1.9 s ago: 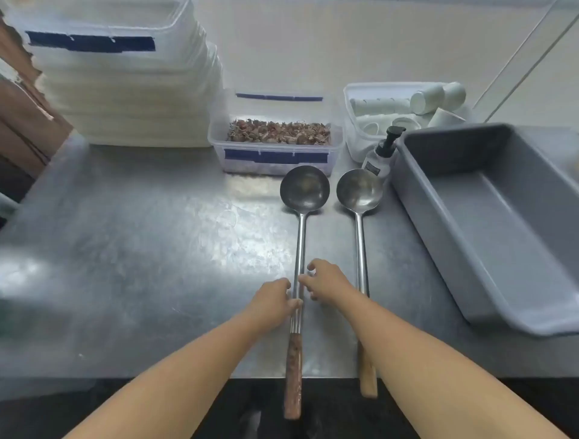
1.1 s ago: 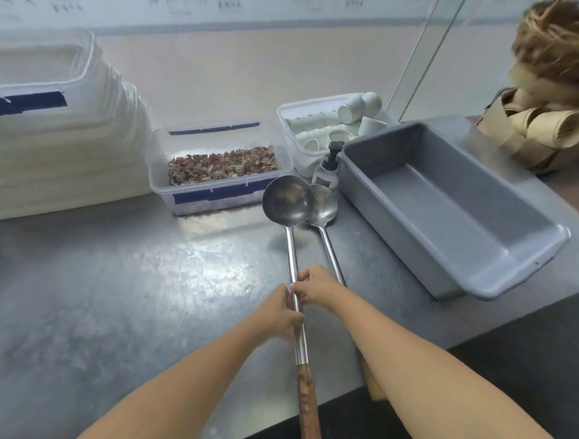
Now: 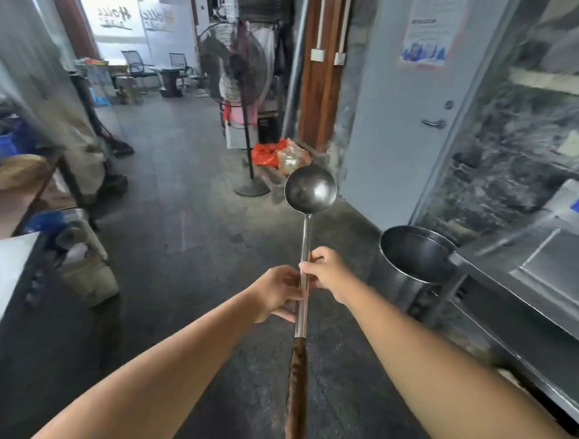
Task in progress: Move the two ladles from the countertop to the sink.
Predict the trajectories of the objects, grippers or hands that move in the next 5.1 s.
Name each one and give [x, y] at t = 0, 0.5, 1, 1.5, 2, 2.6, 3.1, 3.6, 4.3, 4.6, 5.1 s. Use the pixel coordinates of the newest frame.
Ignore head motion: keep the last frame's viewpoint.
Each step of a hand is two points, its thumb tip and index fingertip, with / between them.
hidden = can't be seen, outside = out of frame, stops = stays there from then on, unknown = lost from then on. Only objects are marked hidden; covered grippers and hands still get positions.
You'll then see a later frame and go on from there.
steel ladle with dark wooden handle: [305, 281] [489, 282] [556, 264] [563, 277] [543, 289] [528, 296] [520, 300] [536, 284] [518, 281] stops
left hand: [303, 296]/[305, 285] [490, 292]/[494, 287] [560, 266]/[559, 264] [572, 274]/[573, 274] [554, 283]/[553, 287] [538, 288]/[538, 289] [529, 290]/[528, 294] [538, 277]/[537, 277] [460, 220]/[457, 218] [378, 241]/[373, 239] outside
right hand: [300, 266]/[308, 260] [488, 271]/[498, 269] [550, 257]/[560, 257] [561, 274]/[561, 278] [544, 285]/[542, 285] [531, 290]/[532, 292] [523, 290]/[530, 296] [550, 274]/[552, 277] [483, 216]/[478, 214] [389, 228]/[381, 223] [180, 418]/[160, 407]

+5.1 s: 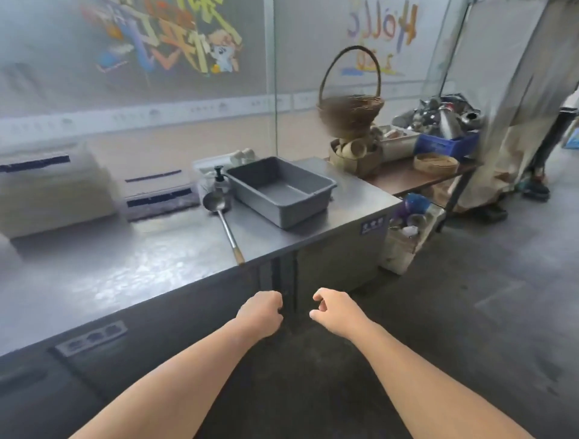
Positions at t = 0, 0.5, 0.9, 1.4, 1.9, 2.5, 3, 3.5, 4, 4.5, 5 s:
steel ladle with light wooden handle: [227, 230] [227, 230] [227, 230] [225, 232] [214, 218] [297, 207] outside hidden hidden hidden hidden
left hand: [279, 313]/[281, 306] [224, 253]/[222, 250] [225, 231]/[220, 231] [231, 237]/[225, 237] [215, 222]/[213, 221] [286, 209]/[290, 205] outside unknown
right hand: [311, 312]/[314, 300] [238, 245]/[240, 241] [230, 224]/[233, 223] [224, 233]/[226, 229] [211, 217]/[212, 217] [293, 200]/[299, 197] outside unknown

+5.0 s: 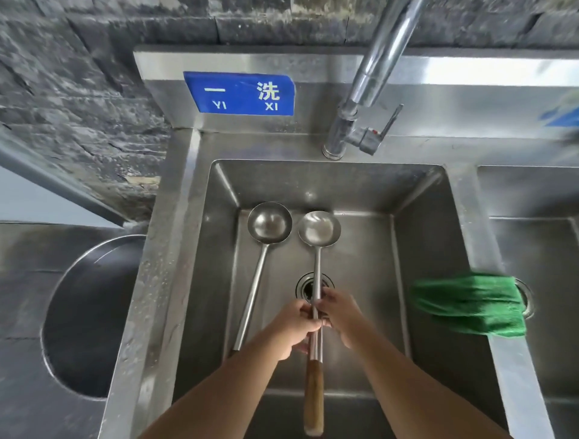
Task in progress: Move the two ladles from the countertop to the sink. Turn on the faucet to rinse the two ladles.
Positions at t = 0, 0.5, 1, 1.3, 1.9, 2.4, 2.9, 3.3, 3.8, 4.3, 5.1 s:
left hand: [320, 323]/[319, 316] [318, 332]/[315, 318] [320, 333]/[312, 326] [305, 317]/[304, 311] [337, 156]/[331, 137] unknown
right hand: [315, 305]/[313, 304] [311, 315]/[317, 298] [311, 315]/[314, 302] [326, 299]/[324, 295] [373, 144]/[395, 131] [364, 142]/[368, 133] [367, 140]/[367, 130] [367, 138]/[366, 130] [367, 140]/[366, 131] [359, 166]/[372, 160] [260, 271]/[259, 273]

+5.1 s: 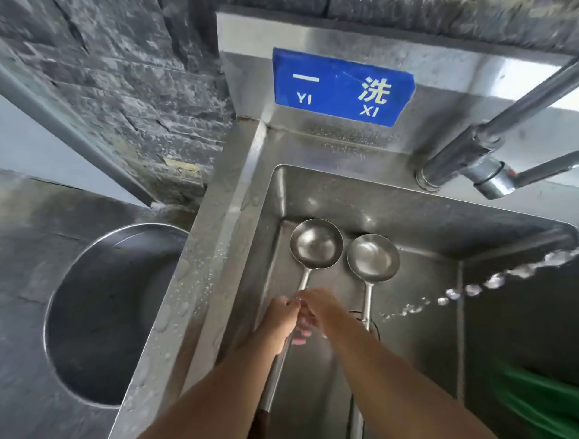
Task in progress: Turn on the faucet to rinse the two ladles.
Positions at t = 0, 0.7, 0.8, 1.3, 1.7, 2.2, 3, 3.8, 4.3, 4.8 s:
steel ladle with dark wooden handle: [289, 330] [331, 325] [346, 323] [420, 306] [392, 312] [313, 323] [384, 306] [315, 379] [222, 375] [177, 304]
left hand: [299, 304]/[306, 316] [344, 302]/[343, 322] [363, 303]/[359, 325] [417, 320]/[414, 300] [353, 320]/[347, 306] [386, 305]/[384, 286] [325, 319]/[317, 301] [389, 310]/[382, 314] [323, 343]/[318, 352] [323, 323]/[303, 323]
right hand: [297, 301]/[297, 304] [359, 306]/[350, 308] [361, 306]/[360, 305] [494, 291]/[476, 286] [484, 309]/[466, 299] [374, 298]/[369, 285] [563, 275]/[564, 295] [389, 283]/[347, 278] [376, 327]/[370, 317] [411, 320]/[393, 297]

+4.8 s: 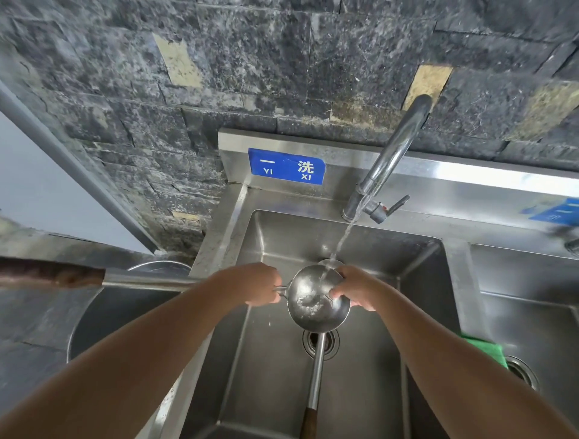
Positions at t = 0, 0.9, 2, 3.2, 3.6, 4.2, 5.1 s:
steel ladle with dark wooden handle: [194, 285] [254, 199] [226, 227] [232, 252] [227, 289] [216, 310] [216, 321]
left hand: [277, 293]/[266, 295] [285, 253]/[283, 249] [270, 231]/[271, 250] [297, 260]/[301, 271] [304, 259]/[298, 265] [297, 287]/[289, 285] [299, 290]/[293, 293]
right hand: [333, 295]/[323, 282] [327, 279]/[325, 279] [307, 296]/[309, 289] [339, 267]/[330, 262] [333, 268]/[327, 265] [296, 283]/[295, 269] [315, 267]/[315, 276]

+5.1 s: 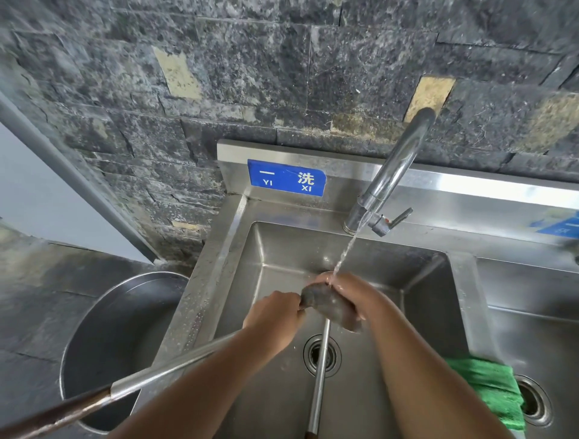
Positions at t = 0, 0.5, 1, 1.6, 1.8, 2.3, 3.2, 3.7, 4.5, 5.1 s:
steel ladle with dark wooden handle: [208, 348] [258, 350] [261, 333] [235, 323] [230, 327] [231, 320] [248, 334] stops
steel ladle with light wooden handle: [321, 369] [321, 369] [321, 369] [321, 369] [321, 369] [321, 369] [317, 351] [334, 304] [316, 293] [290, 308]
left hand: [299, 307]/[292, 310] [308, 306]/[299, 324] [295, 304]/[297, 308] [254, 354]/[258, 342] [253, 353]/[258, 345] [245, 354]/[249, 342] [303, 392]/[310, 382] [308, 318]/[313, 312] [293, 304]/[282, 293] [260, 316]/[251, 313]
right hand: [316, 282]/[316, 291] [339, 290]/[327, 302] [279, 343]/[271, 345] [264, 326]/[262, 328] [260, 328]/[260, 331] [266, 330]/[261, 335] [313, 355]/[312, 352] [329, 306]/[328, 302] [315, 264]/[313, 286] [347, 274]/[350, 293]

